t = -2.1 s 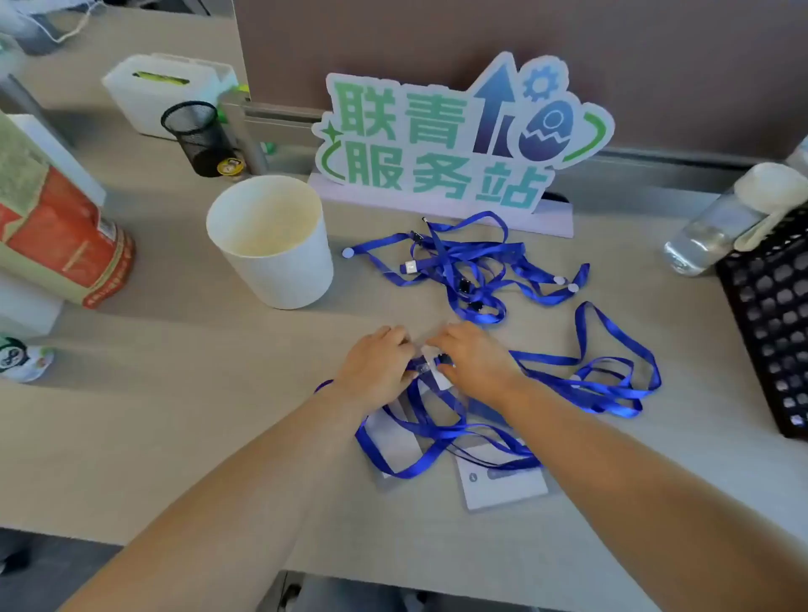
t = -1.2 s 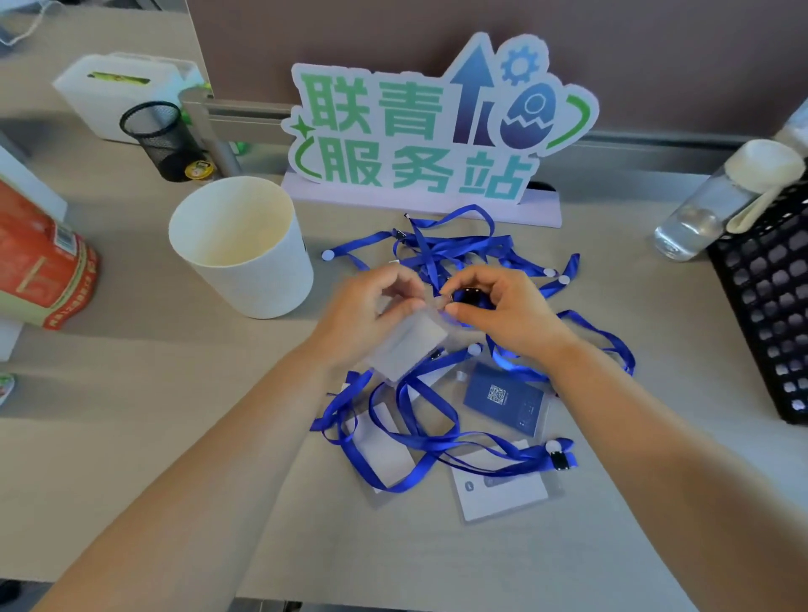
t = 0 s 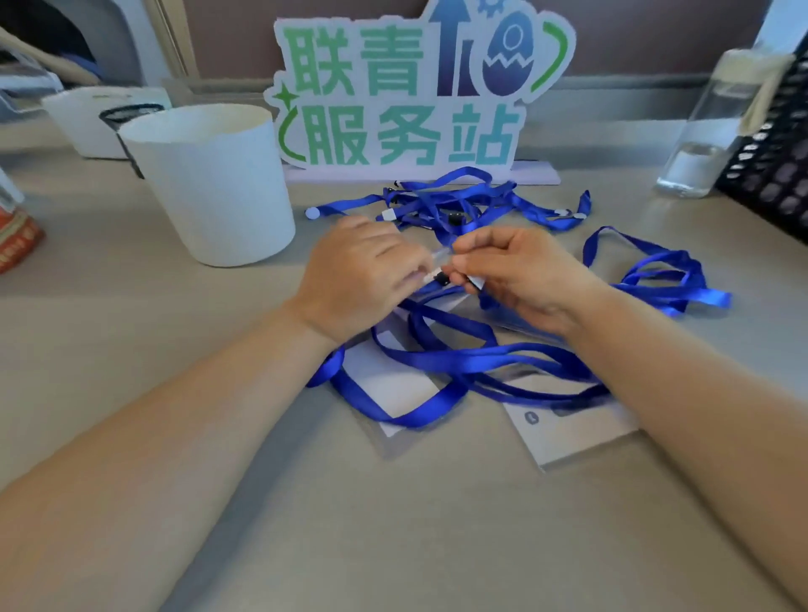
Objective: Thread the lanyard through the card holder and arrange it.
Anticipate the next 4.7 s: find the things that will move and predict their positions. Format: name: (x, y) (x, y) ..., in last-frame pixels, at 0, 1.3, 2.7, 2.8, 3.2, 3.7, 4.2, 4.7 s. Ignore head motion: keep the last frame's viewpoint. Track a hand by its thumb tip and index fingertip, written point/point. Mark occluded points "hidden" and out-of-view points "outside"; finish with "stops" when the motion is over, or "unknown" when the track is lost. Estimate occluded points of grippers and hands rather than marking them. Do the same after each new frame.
clear card holder with white card: (429, 265) (426, 261) (425, 258) (427, 258) (424, 256) (393, 258) (357, 310) (368, 313)
blue lanyard: (593, 246) (600, 245) (588, 242) (587, 243) (584, 239) (592, 237) (448, 222) (410, 207)
left hand: (420, 256)/(418, 268) (445, 275)/(436, 282) (425, 261)/(422, 271) (429, 262)/(425, 274) (420, 261)/(433, 229) (411, 260)/(384, 243) (412, 226)/(422, 202) (414, 214)/(412, 246)
right hand: (449, 261)/(454, 250) (445, 277)/(456, 250) (450, 273)/(465, 254) (451, 276)/(464, 256) (450, 275)/(461, 251) (441, 271)/(438, 247) (427, 86)/(428, 82) (412, 71)/(385, 55)

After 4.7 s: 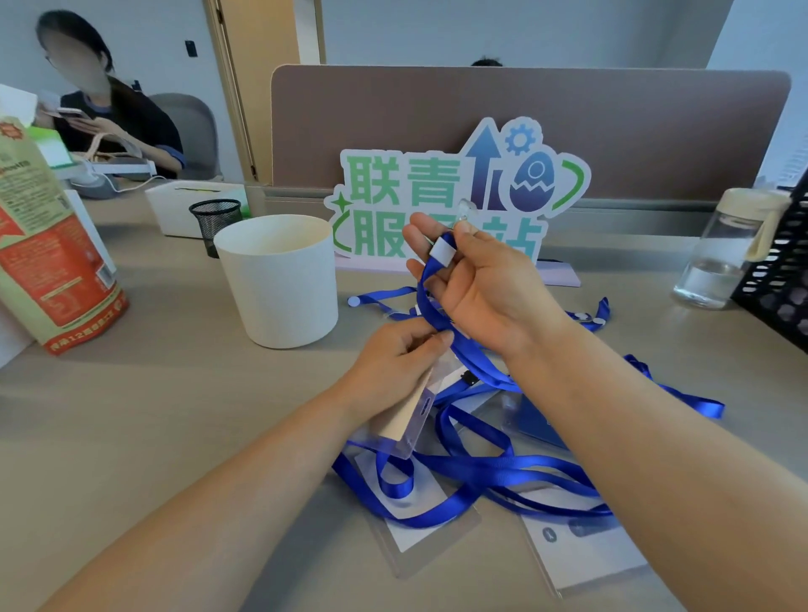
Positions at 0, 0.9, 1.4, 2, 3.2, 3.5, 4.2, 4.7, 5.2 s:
clear card holder with white card: (401, 414) (327, 359) (304, 350) (242, 338) (242, 329) (302, 336) (431, 334) (454, 332) (474, 342)
blue lanyard: (444, 326) (411, 330) (385, 320) (323, 254) hidden hidden hidden hidden hidden
blue lanyard: (394, 298) (394, 298) (394, 298) (394, 298) (394, 298) (394, 298) (480, 306) (516, 298) (537, 332)
left hand: (448, 329)/(444, 359) (378, 274)/(399, 285) (359, 264)/(365, 298) (228, 251)/(247, 292) (231, 289)/(226, 294) (292, 308)/(287, 305) (433, 303)/(428, 305) (458, 330)/(454, 317) (497, 364)/(472, 324)
right hand: (453, 225)/(433, 212) (439, 299)/(414, 283) (382, 340)/(391, 344) (328, 246)/(318, 241) (285, 213)/(282, 222) (367, 234)/(361, 244) (485, 348)/(462, 335) (537, 263)/(531, 252) (555, 283)/(549, 286)

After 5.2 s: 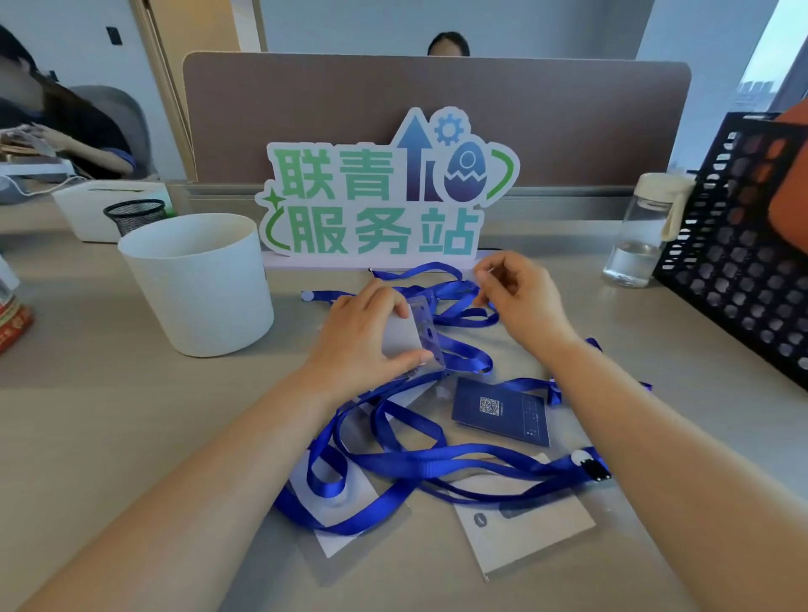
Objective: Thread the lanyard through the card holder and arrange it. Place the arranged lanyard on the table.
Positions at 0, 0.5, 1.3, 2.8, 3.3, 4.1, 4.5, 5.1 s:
clear card holder with white card: (404, 336) (398, 349) (400, 356) (391, 346) (400, 349) (394, 350) (281, 397) outside
blue lanyard: (457, 322) (448, 340) (447, 340) (430, 324) (429, 320) (431, 314) (427, 338) (308, 270)
left hand: (428, 355)/(401, 318) (434, 368)/(403, 329) (424, 357)/(408, 335) (425, 348)/(413, 345) (423, 338)/(414, 344) (411, 330)/(412, 329) (340, 336)/(351, 334) (75, 352)/(56, 395)
right hand: (481, 271)/(475, 275) (440, 334)/(430, 334) (438, 333)/(424, 342) (422, 356)/(431, 338) (419, 348)/(415, 344) (420, 339)/(417, 336) (385, 303)/(403, 323) (245, 248)/(318, 264)

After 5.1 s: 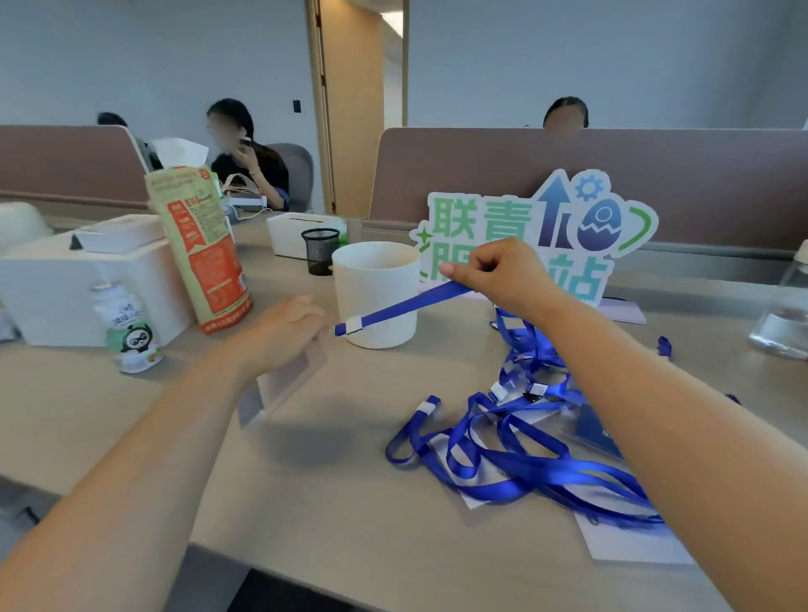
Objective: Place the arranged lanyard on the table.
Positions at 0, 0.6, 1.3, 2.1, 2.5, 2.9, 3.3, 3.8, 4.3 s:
clear card holder with white card: (280, 379) (107, 475) outside outside (43, 465) (94, 450) (108, 445) (114, 446) hidden
blue lanyard: (473, 288) (346, 310) (239, 326) (273, 339) (252, 336) (256, 330) (251, 332) (250, 331) (248, 319)
left hand: (327, 319)/(318, 342) (179, 406)/(166, 422) (149, 403)/(157, 399) (149, 400)/(162, 389) (153, 395)/(160, 386) (171, 381)/(195, 367) (175, 377)/(191, 375) (179, 378)/(196, 364) (206, 366)/(212, 346)
right hand: (441, 265)/(494, 281) (313, 326)/(344, 325) (211, 340)/(234, 333) (251, 346)/(243, 348) (245, 352)/(230, 356) (256, 335)/(257, 332) (251, 331)/(252, 324) (241, 335)/(247, 325) (276, 334)/(273, 325)

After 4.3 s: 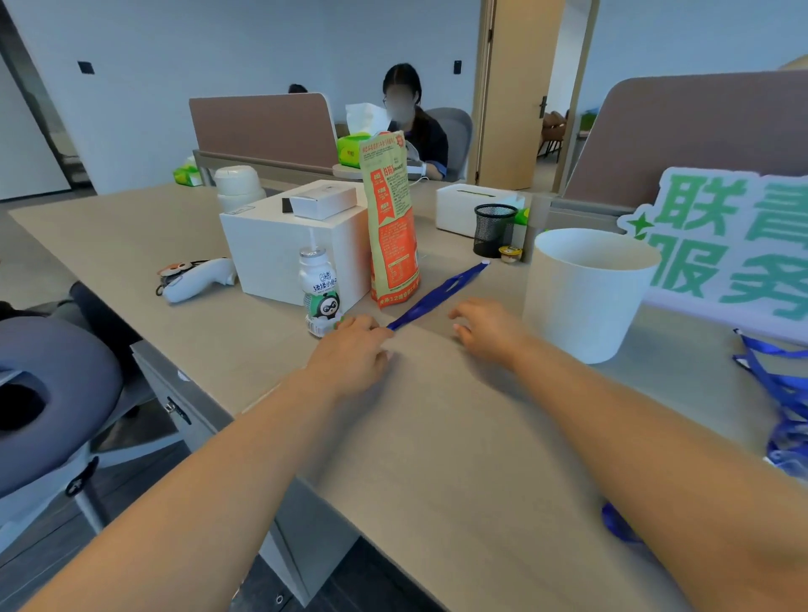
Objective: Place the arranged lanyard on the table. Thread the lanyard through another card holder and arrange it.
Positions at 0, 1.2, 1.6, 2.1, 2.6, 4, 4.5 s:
blue lanyard: (427, 300) (437, 316) stops
white plastic tub: (590, 295) (615, 266) stops
clear card holder with dark blue card: hidden hidden outside outside outside (742, 428) (641, 401)
left hand: (389, 347)/(393, 325) (565, 312)/(594, 285) (657, 372)/(657, 361) outside outside outside (777, 420)/(786, 423)
right hand: (455, 323)/(450, 312) (650, 338)/(641, 309) (772, 385)/(751, 373) outside outside outside outside

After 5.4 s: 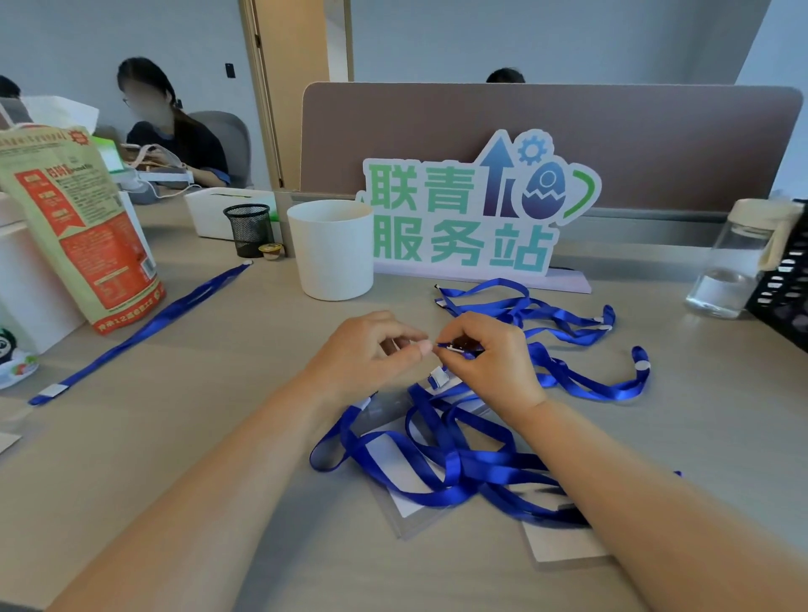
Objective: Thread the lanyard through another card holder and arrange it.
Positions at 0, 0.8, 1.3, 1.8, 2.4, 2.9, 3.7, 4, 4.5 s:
clear card holder with dark blue card: (385, 397) (386, 379) (396, 360) (398, 354) (398, 353) (381, 337) (345, 380) (365, 408) (333, 369)
blue lanyard with black clip: (581, 376) (586, 383) (591, 386) (590, 386) (589, 386) (587, 384) (502, 382) (449, 364) (420, 314)
left hand: (430, 341)/(432, 340) (421, 351)/(422, 342) (417, 344)/(428, 336) (420, 341)/(424, 355) (410, 329)/(415, 336) (398, 329)/(407, 305) (367, 293)/(381, 309) (445, 339)/(443, 339) (373, 288)/(379, 297)
right hand: (432, 343)/(438, 344) (425, 342)/(417, 343) (429, 340)/(417, 353) (425, 345)/(411, 355) (430, 342)/(417, 346) (425, 346)/(422, 359) (470, 283)/(467, 291) (485, 256)/(482, 266) (498, 260)/(486, 270)

